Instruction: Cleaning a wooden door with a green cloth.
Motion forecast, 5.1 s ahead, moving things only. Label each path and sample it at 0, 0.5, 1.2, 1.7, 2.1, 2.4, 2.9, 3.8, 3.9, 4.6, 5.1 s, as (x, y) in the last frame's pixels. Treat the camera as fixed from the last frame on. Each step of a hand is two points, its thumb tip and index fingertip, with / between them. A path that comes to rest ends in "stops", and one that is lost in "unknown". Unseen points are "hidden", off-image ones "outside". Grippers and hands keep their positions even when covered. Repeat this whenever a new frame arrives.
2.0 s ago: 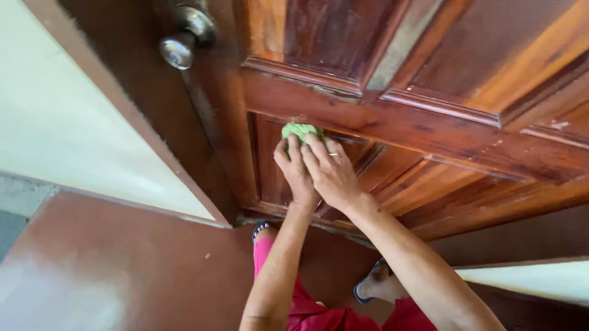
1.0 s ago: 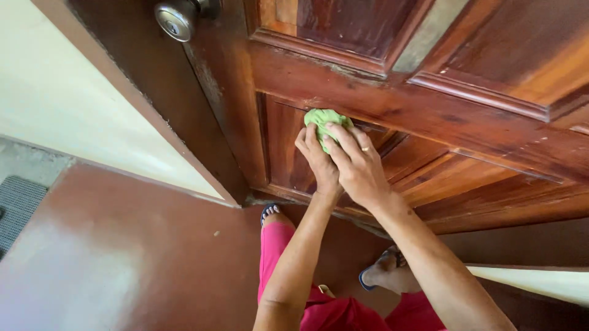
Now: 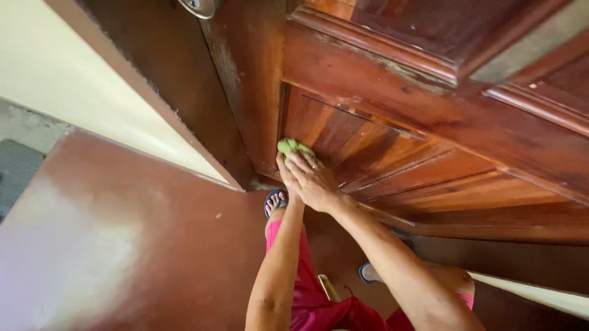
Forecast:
green cloth: (294, 148) (307, 101) (345, 126) (360, 155) (388, 156) (426, 151) (368, 171) (392, 163) (385, 167) (475, 167) (453, 174)
left hand: (280, 155)/(291, 144) (312, 118)/(286, 101) (337, 139)/(327, 127) (351, 158)/(342, 149) (377, 167)/(374, 155) (420, 169)/(408, 137) (365, 179)/(358, 162) (386, 174)/(377, 152) (379, 177)/(372, 158) (457, 191)/(486, 181) (427, 191)/(452, 181)
right hand: (289, 177)/(288, 156) (296, 154)/(299, 121) (335, 172)/(342, 142) (356, 185)/(360, 166) (367, 190)/(384, 166) (392, 189)/(416, 163) (354, 194)/(366, 177) (378, 194)/(389, 173) (372, 196)/(382, 178) (472, 197)/(477, 186) (441, 182)/(442, 183)

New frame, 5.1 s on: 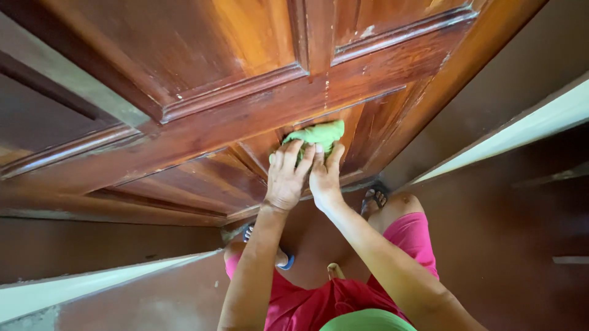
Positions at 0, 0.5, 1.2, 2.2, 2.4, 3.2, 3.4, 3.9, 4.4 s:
green cloth: (317, 135) (319, 166) (345, 121) (358, 129) (417, 53) (395, 120) (376, 128) (335, 207) (340, 214)
left hand: (305, 165)/(311, 144) (317, 185)/(324, 168) (340, 149)/(349, 129) (347, 149)/(354, 129) (394, 101)/(409, 74) (383, 148)/(392, 130) (375, 158)/(380, 137) (340, 234)/(337, 215) (338, 241)/(338, 220)
right hand: (319, 146)/(323, 144) (324, 169)/(319, 167) (353, 131)/(361, 122) (353, 134)/(363, 125) (416, 76)/(440, 61) (400, 127)/(406, 121) (380, 139)/(382, 134) (338, 213)/(342, 203) (342, 218)/(347, 209)

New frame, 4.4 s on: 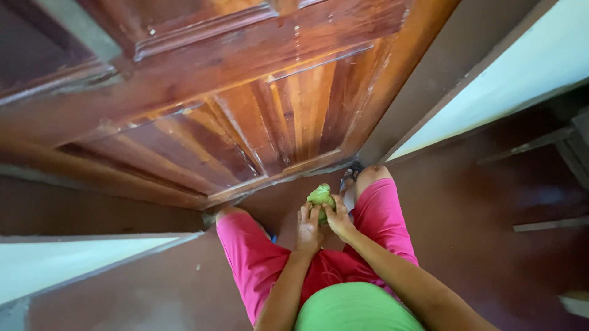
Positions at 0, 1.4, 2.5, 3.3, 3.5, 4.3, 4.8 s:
green cloth: (321, 198) (322, 202) (317, 138) (321, 118) (314, 94) (329, 131) (340, 144)
left hand: (320, 224)/(319, 203) (319, 227)/(321, 208) (306, 174)/(314, 152) (308, 145)/(315, 130) (304, 126)/(313, 108) (321, 150)/(330, 136) (331, 166)/(339, 150)
right hand: (324, 202)/(329, 193) (325, 206)/(330, 198) (320, 153)/(332, 137) (322, 127)/(327, 121) (318, 105)/(327, 98) (332, 139)/(335, 135) (346, 150)/(346, 148)

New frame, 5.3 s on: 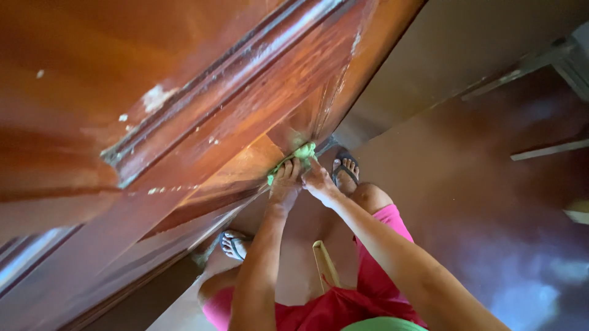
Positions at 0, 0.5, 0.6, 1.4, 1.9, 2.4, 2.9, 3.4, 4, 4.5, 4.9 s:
green cloth: (296, 155) (293, 164) (292, 167) (241, 191) (238, 189) (247, 180) (236, 194) (219, 207) (193, 230) (208, 218) (206, 219)
left hand: (298, 182)/(299, 165) (299, 182)/(296, 168) (287, 188)/(290, 174) (251, 217)/(218, 218) (242, 201)/(230, 193) (250, 182)/(243, 176) (241, 200)/(225, 196) (226, 213)/(193, 217) (206, 233)/(171, 241) (220, 216)/(203, 214) (214, 219)/(187, 221)
right hand: (305, 177)/(309, 157) (307, 183)/(306, 174) (303, 182)/(302, 172) (245, 184)/(246, 175) (250, 181)/(252, 174) (257, 180)/(257, 174) (248, 198)/(248, 186) (237, 202)/(234, 196) (219, 227)/(223, 218) (231, 215)/(225, 208) (226, 218)/(229, 210)

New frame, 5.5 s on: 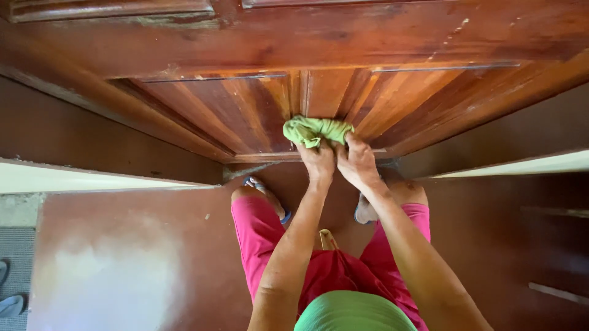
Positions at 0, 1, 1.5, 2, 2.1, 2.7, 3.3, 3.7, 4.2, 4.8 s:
green cloth: (317, 131) (307, 121) (297, 121) (271, 112) (274, 116) (240, 108) (232, 130) (239, 142) (247, 146) (257, 130)
left hand: (320, 135)/(301, 122) (312, 141)/(292, 118) (308, 131)/(283, 111) (279, 127)/(244, 115) (285, 125)/(253, 113) (250, 127)/(217, 105) (240, 137)/(218, 131) (246, 146)/(226, 140) (248, 144)/(236, 147) (262, 135)/(245, 126)
right hand: (339, 142)/(340, 136) (333, 130)/(340, 121) (322, 129)/(326, 121) (293, 127)/(294, 110) (287, 124)/(286, 108) (280, 115)/(280, 92) (288, 109)/(287, 86) (292, 107)/(290, 87) (291, 107)/(289, 88) (291, 112)/(290, 90)

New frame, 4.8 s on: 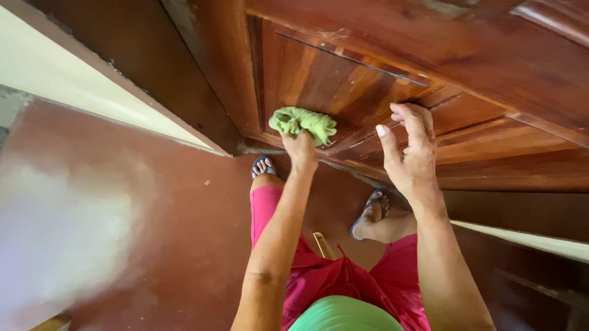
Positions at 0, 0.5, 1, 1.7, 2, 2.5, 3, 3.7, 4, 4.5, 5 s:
green cloth: (303, 123) (362, 104) (387, 132) (342, 139) (327, 13) outside outside outside outside outside (438, 31)
left hand: (307, 131)/(291, 115) (359, 128)/(343, 96) (384, 141)/(379, 122) (342, 144)/(332, 123) (334, 51)/(294, 12) outside (363, 25)/outside (293, 14)/outside (300, 14)/outside (377, 37)/outside (431, 60)/(449, 22)
right hand: (381, 128)/(392, 106) (393, 133)/(407, 111) (394, 153)/(400, 149) (359, 179)/(363, 168) (360, 185)/(358, 173) (362, 190)/(358, 178) (395, 140)/(403, 111) (378, 88)/(403, 35) (398, 91)/(422, 42) (409, 94)/(426, 57) (432, 106)/(441, 86)

